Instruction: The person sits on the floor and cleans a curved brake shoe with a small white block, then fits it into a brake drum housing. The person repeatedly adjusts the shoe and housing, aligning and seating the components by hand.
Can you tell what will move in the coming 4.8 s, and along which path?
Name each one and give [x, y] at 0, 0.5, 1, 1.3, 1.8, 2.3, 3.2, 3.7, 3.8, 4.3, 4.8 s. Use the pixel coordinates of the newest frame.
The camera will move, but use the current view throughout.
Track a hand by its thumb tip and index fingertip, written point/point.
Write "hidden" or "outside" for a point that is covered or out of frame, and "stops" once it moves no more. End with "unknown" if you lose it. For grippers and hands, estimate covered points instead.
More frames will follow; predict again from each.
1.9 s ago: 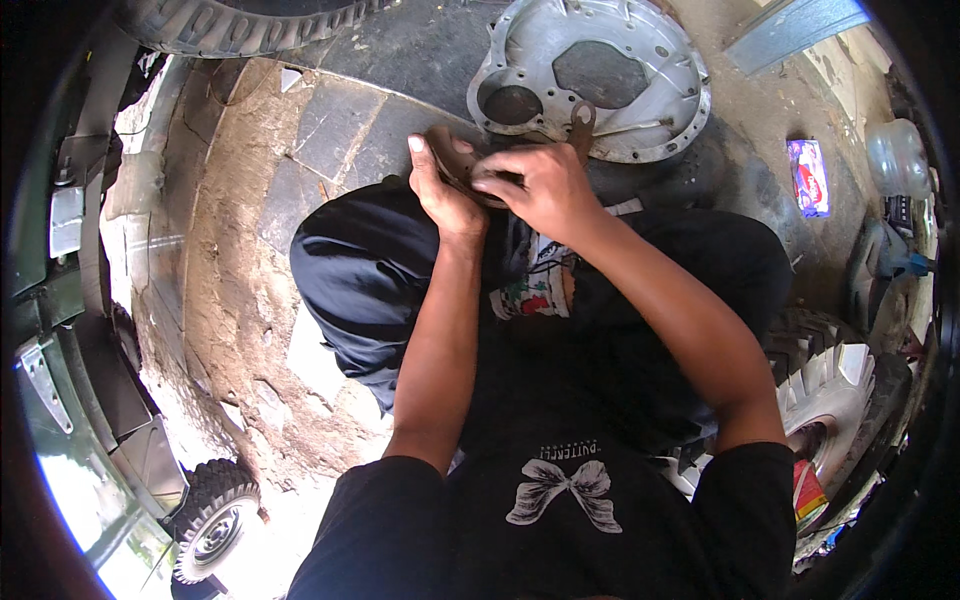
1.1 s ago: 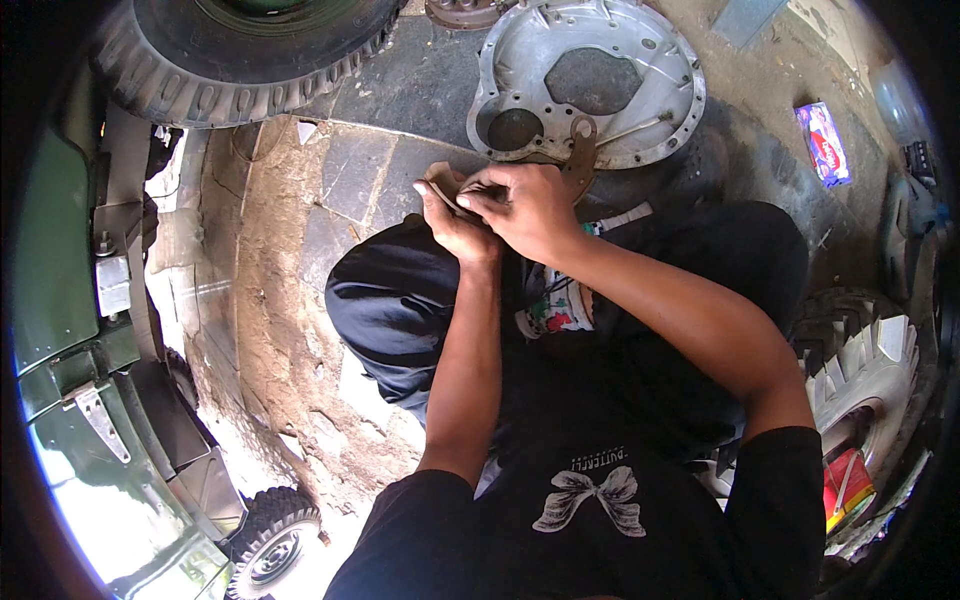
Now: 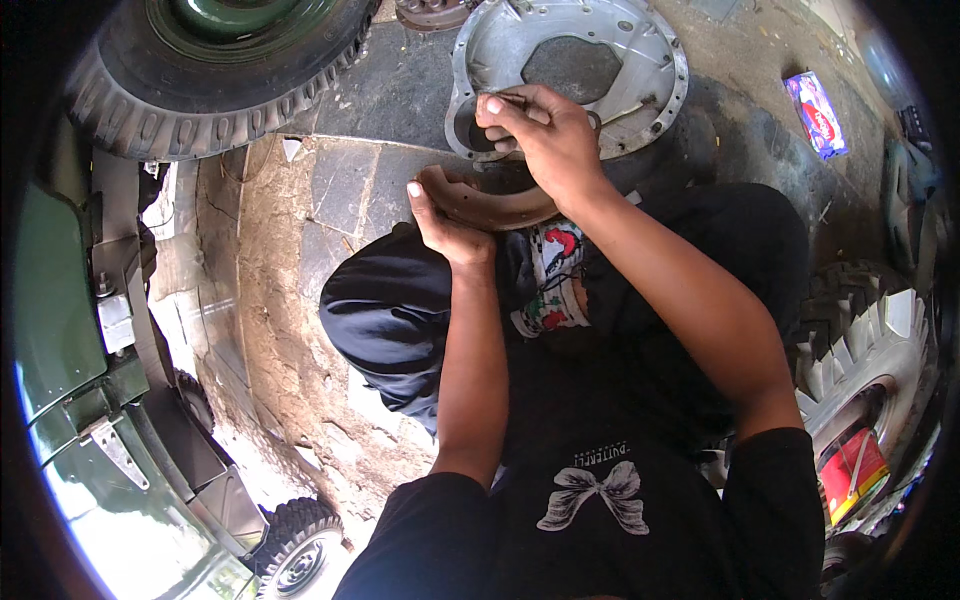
rusty curved brake shoe with eyelet: [514, 211] [501, 189] [509, 177] [503, 184] [501, 176] [502, 162] [465, 133] [494, 132] [494, 135] [486, 121] [510, 94]
small piece of sandpaper: [502, 102] [548, 37] [528, 83] [523, 80] [526, 66] [556, 70] [545, 108] [540, 114] [537, 109] [527, 98] [574, 77]
left hand: [405, 191]/[442, 177] [368, 141]/[403, 148] [411, 180]/[443, 162] [380, 170]/[420, 171] [440, 171]/[449, 164] [433, 150]/[403, 140] [374, 178]/[401, 136] [468, 162]/[491, 158] [472, 153]/[486, 155] [456, 148]/[443, 155] [482, 150]/[457, 136]
right hand: [490, 99]/[488, 105] [555, 31]/[555, 38] [520, 85]/[532, 86] [523, 74]/[533, 75] [535, 52]/[538, 57] [561, 57]/[570, 63] [545, 93]/[559, 98] [541, 98]/[552, 100] [539, 92]/[548, 96] [530, 81]/[538, 84] [569, 84]/[585, 75]

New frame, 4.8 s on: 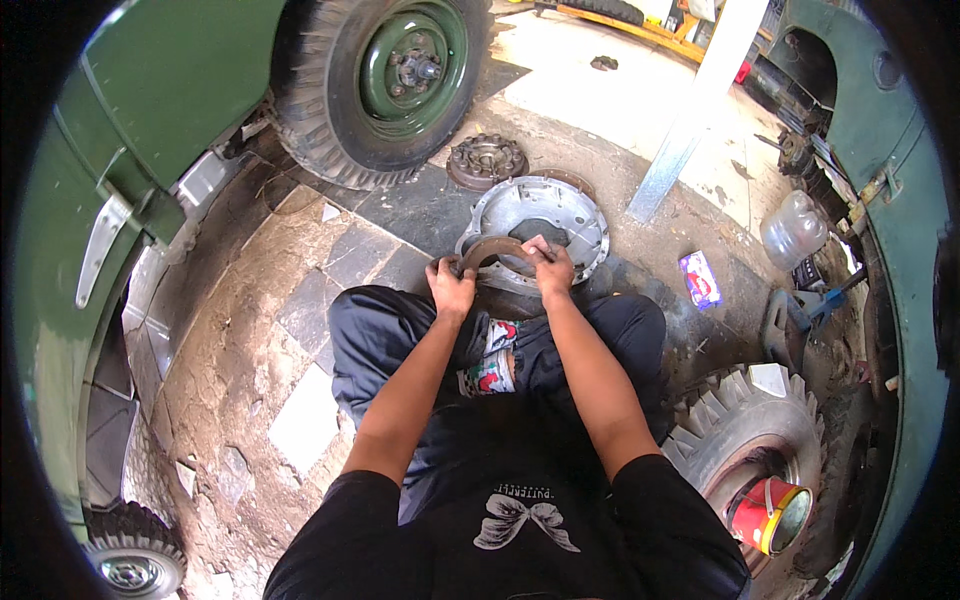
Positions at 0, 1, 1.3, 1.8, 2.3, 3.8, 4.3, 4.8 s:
small piece of sandpaper: [534, 246] [519, 211] [506, 131] [506, 158] [497, 250] [513, 257] [512, 258] [519, 248]
rusty curved brake shoe: [564, 175] [564, 175] [564, 175] [564, 175] [564, 175] [564, 175] [578, 186] [585, 170]
left hand: [466, 271]/[453, 258] [518, 215]/[514, 206] [501, 115]/[511, 121] [477, 138]/[493, 143] [490, 247]/[488, 247] [504, 253]/[501, 248] [504, 252]/[501, 247] [509, 243]/[506, 244]
right hand: [530, 249]/[541, 247] [501, 232]/[513, 211] [513, 136]/[511, 123] [527, 160]/[523, 154] [552, 227]/[559, 222] [591, 172]/[597, 185] [604, 169]/[598, 185] [611, 130]/[609, 157]

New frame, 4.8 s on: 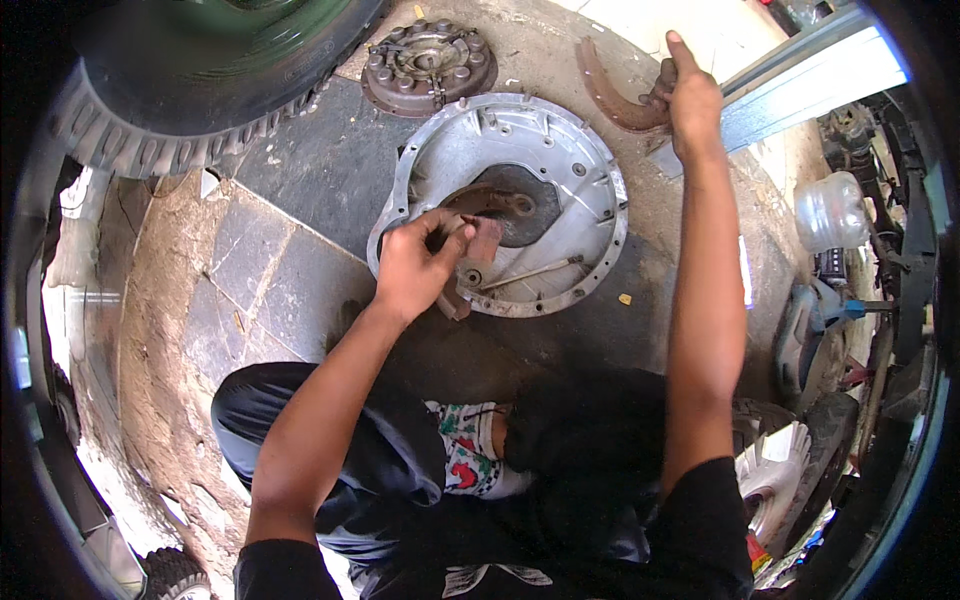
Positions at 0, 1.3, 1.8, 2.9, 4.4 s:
rusty curved brake shoe with eyelet: [468, 199] [468, 199] [468, 199] [460, 204] [489, 217]
small piece of sandpaper: [482, 238] [414, 234] [406, 220] [399, 215] hidden
rusty curved brake shoe: [615, 105] [485, 352] [434, 335] [420, 322] [404, 289]
left hand: [464, 232]/[458, 228] [396, 210]/[396, 215] [388, 199]/[383, 201] [383, 197]/[372, 197] [368, 196]/[346, 205]
right hand: [668, 39]/[652, 79] [541, 249]/[516, 265] [479, 265]/[489, 259] [469, 265]/[465, 250] [538, 249]/[540, 243]

